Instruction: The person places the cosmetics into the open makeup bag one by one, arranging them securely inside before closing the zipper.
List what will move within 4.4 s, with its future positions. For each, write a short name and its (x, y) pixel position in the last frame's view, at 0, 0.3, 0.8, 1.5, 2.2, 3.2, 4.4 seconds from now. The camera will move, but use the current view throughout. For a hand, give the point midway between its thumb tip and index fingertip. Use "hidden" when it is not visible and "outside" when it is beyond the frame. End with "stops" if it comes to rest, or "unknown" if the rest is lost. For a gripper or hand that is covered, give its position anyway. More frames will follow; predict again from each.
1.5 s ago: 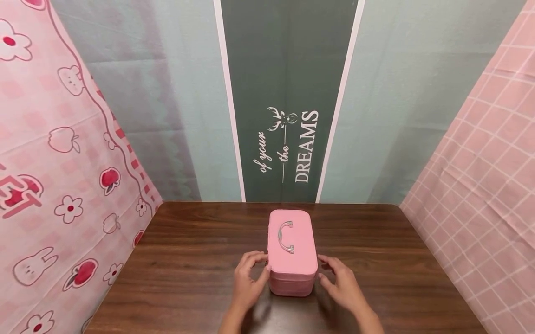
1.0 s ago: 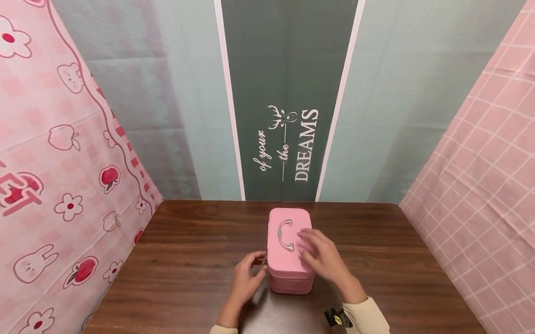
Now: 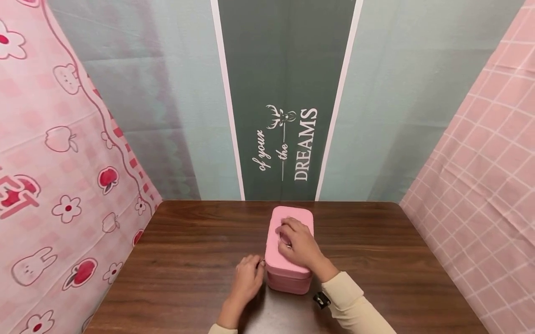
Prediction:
right hand: (284, 239) (285, 235) (286, 233) (283, 239) (285, 235) (288, 232) (288, 224)

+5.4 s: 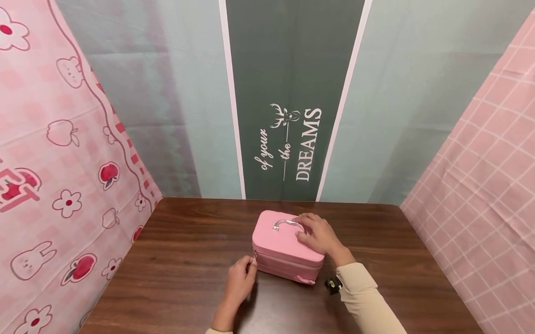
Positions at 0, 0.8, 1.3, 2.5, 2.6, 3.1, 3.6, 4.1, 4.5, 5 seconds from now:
right hand: (301, 229) (302, 233) (298, 234) (297, 233) (297, 233) (291, 232) (287, 233) (289, 231) (289, 231) (284, 232)

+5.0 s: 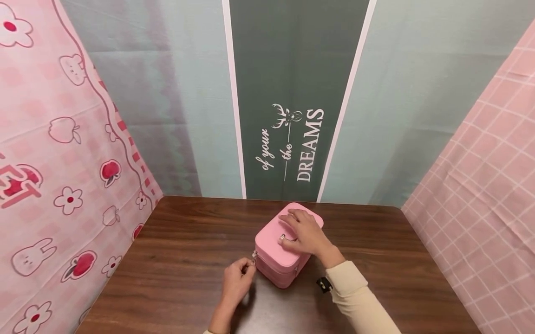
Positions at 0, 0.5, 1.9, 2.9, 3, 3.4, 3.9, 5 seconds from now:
left hand: (257, 272) (258, 272) (259, 273) (266, 276) (266, 277) (258, 261) (266, 240) (266, 226)
right hand: (285, 232) (285, 233) (291, 233) (295, 230) (295, 230) (313, 231) (331, 227) (328, 247)

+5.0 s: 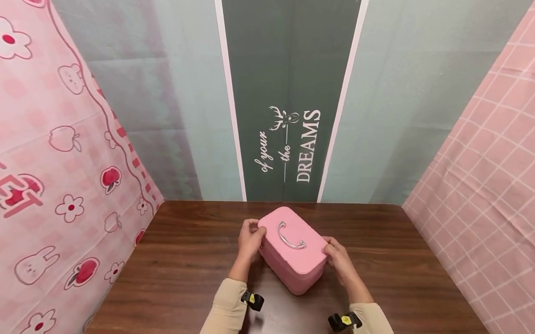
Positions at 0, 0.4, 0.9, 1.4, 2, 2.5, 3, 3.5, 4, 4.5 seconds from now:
left hand: (266, 228) (272, 217) (271, 221) (281, 255) (282, 261) (267, 247) (262, 237) (260, 249) (269, 256) (265, 247)
right hand: (328, 247) (322, 256) (323, 249) (310, 223) (306, 224) (316, 231) (317, 241) (326, 220) (319, 220) (323, 223)

